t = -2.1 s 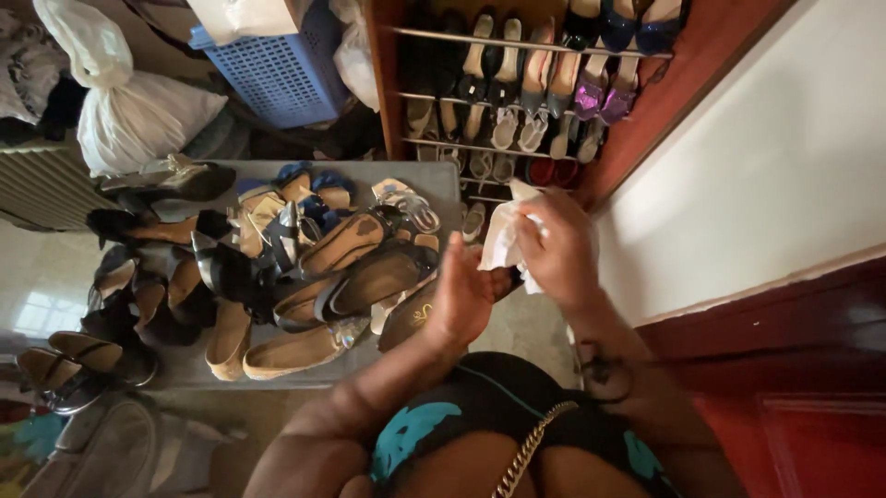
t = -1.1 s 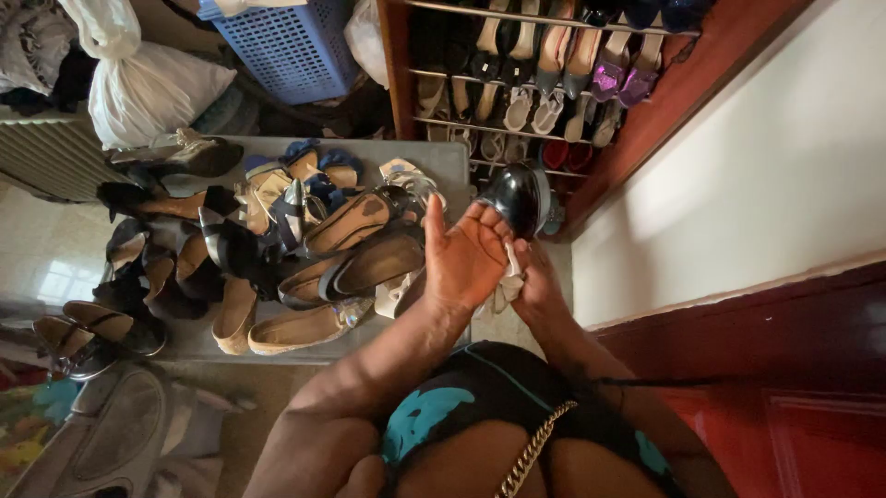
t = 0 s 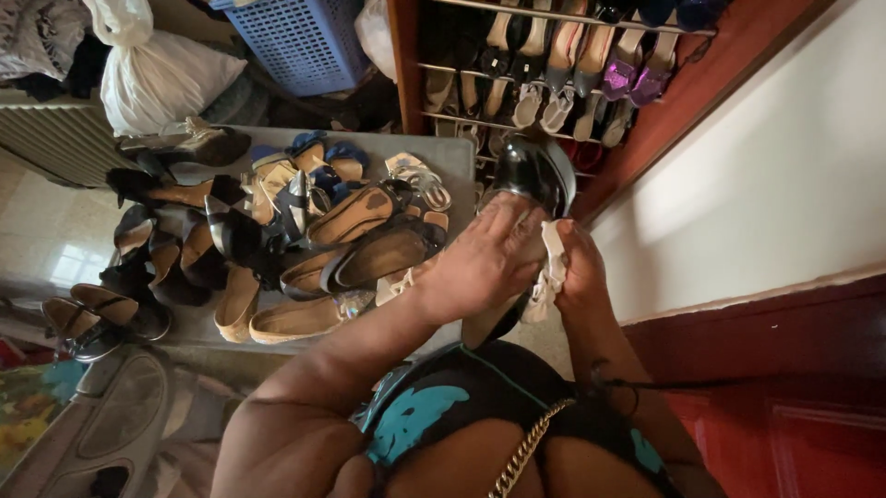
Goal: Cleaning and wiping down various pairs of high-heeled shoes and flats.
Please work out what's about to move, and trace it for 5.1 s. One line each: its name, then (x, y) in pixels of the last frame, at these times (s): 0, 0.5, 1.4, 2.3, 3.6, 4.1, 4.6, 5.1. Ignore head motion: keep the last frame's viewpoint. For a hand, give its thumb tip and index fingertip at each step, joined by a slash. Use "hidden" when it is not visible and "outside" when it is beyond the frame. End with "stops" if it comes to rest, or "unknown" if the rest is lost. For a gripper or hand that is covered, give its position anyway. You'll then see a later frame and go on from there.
black patent platform stiletto: (523, 208) (510, 205) (504, 200) (510, 207) (519, 207) (542, 254) (544, 284) (519, 297)
white cleaning wipe: (548, 271) (521, 269) (524, 276) (499, 240) (593, 260) (598, 287) (608, 286) (574, 292)
left hand: (532, 270)/(539, 212) (510, 268)/(523, 199) (507, 248)/(487, 172) (496, 243)/(495, 179) (507, 214)/(491, 157) (535, 252)/(526, 198) (530, 264)/(523, 233) (495, 280)/(494, 255)
right hand: (573, 224)/(549, 226) (527, 240)/(513, 231) (537, 245)/(524, 234) (499, 257)/(502, 227) (634, 228)/(603, 230) (597, 268)/(594, 255) (612, 260)/(600, 252) (577, 272)/(565, 263)

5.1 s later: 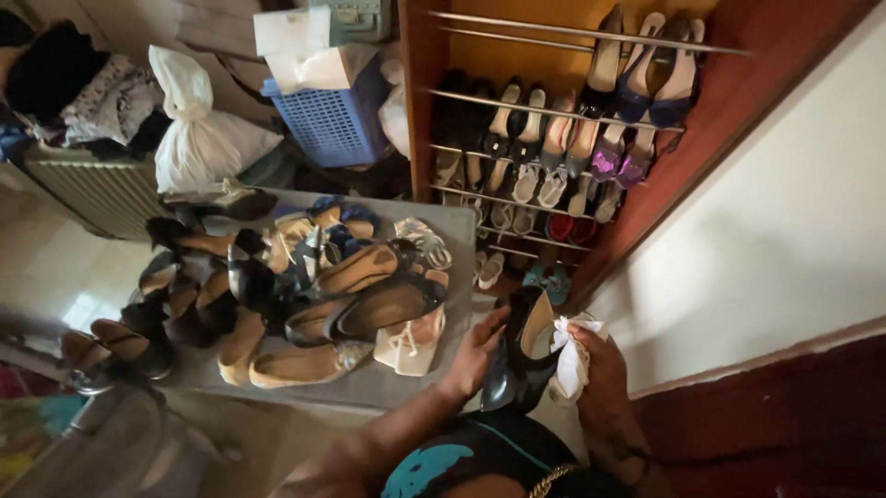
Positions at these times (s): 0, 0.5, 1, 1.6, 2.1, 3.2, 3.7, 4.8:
black patent platform stiletto: (521, 353) (422, 372) (383, 368) (366, 358) (366, 350) (405, 360) (433, 349) (470, 347)
white cleaning wipe: (572, 354) (459, 373) (424, 366) (415, 363) (424, 359) (461, 370) (493, 367) (521, 370)
left hand: (500, 334)/(503, 311) (409, 347)/(420, 328) (367, 355)/(381, 322) (360, 383)/(370, 312) (362, 374)/(371, 299) (365, 382)/(405, 316) (381, 381)/(434, 311) (456, 373)/(473, 312)
right hand: (577, 336)/(566, 326) (456, 359)/(453, 356) (421, 349)/(418, 336) (405, 358)/(409, 336) (403, 369)/(418, 328) (444, 368)/(451, 339) (499, 338)/(489, 331) (526, 347)/(524, 334)

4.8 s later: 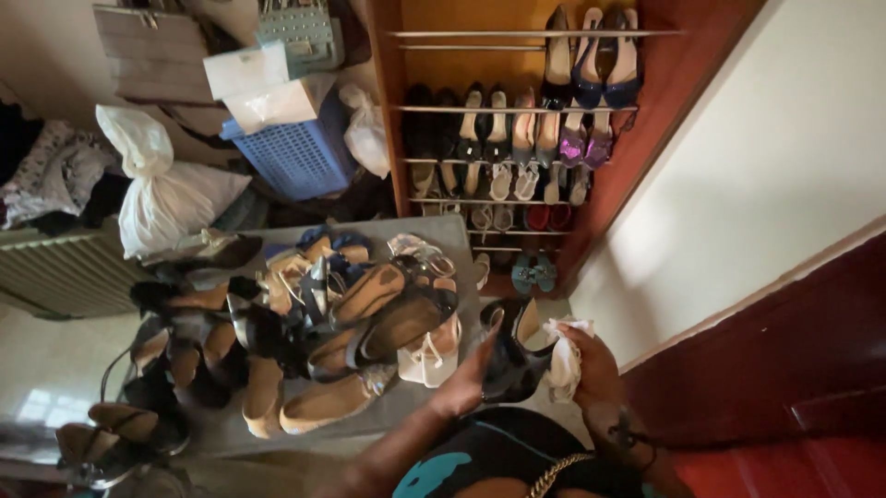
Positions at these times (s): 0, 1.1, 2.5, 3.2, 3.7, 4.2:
black patent platform stiletto: (512, 354) (440, 323) (455, 332) (446, 330) (441, 333) (438, 325)
white cleaning wipe: (565, 360) (484, 325) (499, 337) (491, 333) (493, 337) (507, 331)
left hand: (514, 382)/(502, 320) (425, 362)/(434, 304) (433, 371)/(444, 308) (429, 365)/(440, 315) (424, 358)/(433, 306) (429, 348)/(448, 319)
right hand: (562, 337)/(555, 326) (488, 297)/(475, 303) (504, 305)/(489, 305) (492, 304)/(479, 306) (497, 306)/(483, 306) (517, 303)/(505, 300)

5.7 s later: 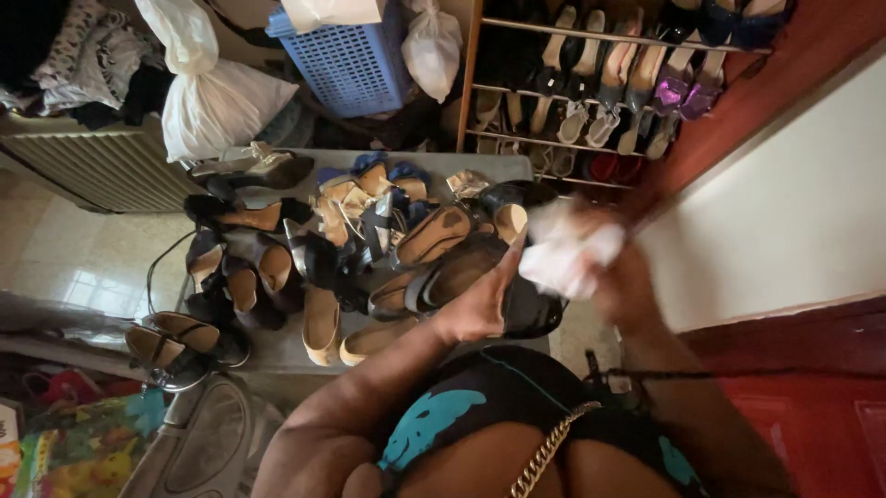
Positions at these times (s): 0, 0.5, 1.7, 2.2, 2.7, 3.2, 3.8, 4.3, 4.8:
black patent platform stiletto: (523, 270) (517, 232) (569, 221) (539, 225) (540, 228) (534, 235) (530, 246) (524, 236) (535, 223)
white cleaning wipe: (568, 252) (527, 275) (610, 234) (588, 228) (563, 244) (570, 210) (563, 217) (588, 244) (530, 259)
left hand: (511, 326)/(524, 235) (532, 338)/(552, 270) (569, 268)/(545, 190) (528, 258)/(548, 226) (522, 295)/(540, 264) (515, 278)/(535, 261) (513, 295)/(540, 274) (494, 253)/(520, 256) (503, 266)/(526, 262)
right hand: (598, 246)/(582, 229) (541, 284)/(541, 262) (593, 240)/(599, 219) (634, 215)/(613, 204) (565, 239)/(565, 230) (571, 194)/(572, 199) (573, 192)/(578, 191) (616, 224)/(616, 216) (539, 242)/(537, 230)

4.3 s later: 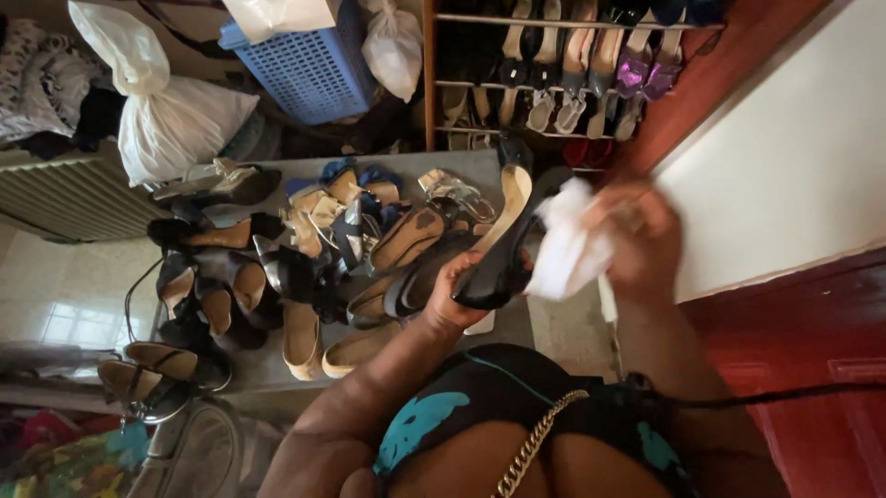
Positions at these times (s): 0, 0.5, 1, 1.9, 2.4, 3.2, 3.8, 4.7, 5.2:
black patent platform stiletto: (507, 235) (517, 221) (511, 239) (511, 257) (515, 242) (512, 249) (505, 256) stops
white cleaning wipe: (568, 241) (511, 261) (526, 241) (530, 231) (574, 173) (538, 195) (524, 213) (535, 267) (522, 255)
left hand: (478, 255)/(504, 256) (488, 267)/(511, 262) (482, 285)/(509, 264) (485, 268)/(517, 267) (481, 275)/(518, 275) (485, 275)/(525, 289) (486, 286)/(523, 291) (498, 266)/(517, 269) (490, 262)/(516, 262)
right hand: (594, 219)/(594, 211) (519, 243)/(517, 231) (532, 227)/(538, 222) (535, 229)/(539, 209) (576, 181)/(575, 171) (535, 221)/(534, 216) (520, 231)/(532, 210) (536, 254)/(539, 248) (521, 271)/(532, 251)

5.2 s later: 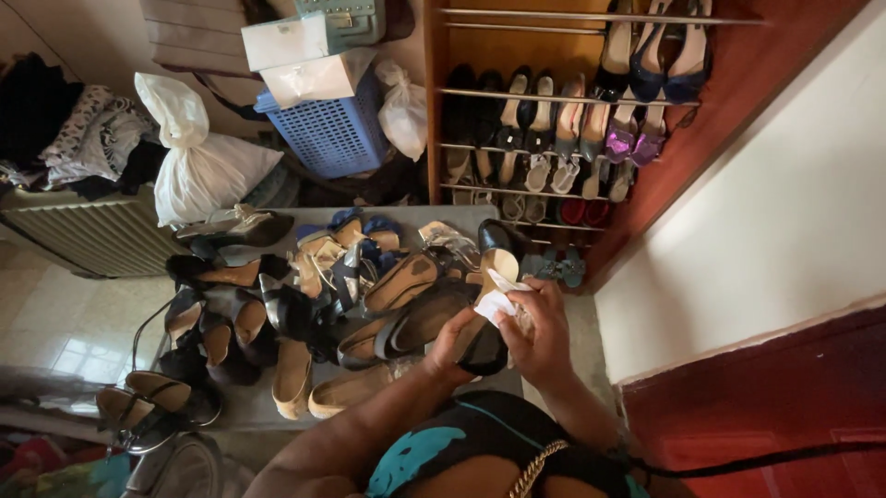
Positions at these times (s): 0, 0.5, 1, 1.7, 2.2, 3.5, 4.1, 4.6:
white cleaning wipe: (501, 300) (497, 296) (484, 295) (479, 298) (482, 300) (482, 301) (469, 321) (476, 292)
left hand: (477, 309)/(502, 310) (471, 307)/(494, 304) (460, 306)/(484, 304) (458, 318)/(478, 308) (464, 327)/(477, 313) (457, 301)/(482, 297) (455, 301)/(476, 297) (463, 312)/(489, 314)
right hand: (500, 315)/(511, 296) (497, 306)/(507, 291) (487, 305)/(495, 290) (485, 308)/(490, 296) (487, 310)/(494, 296) (489, 308)/(495, 279) (481, 327)/(488, 316) (509, 272)/(515, 268)

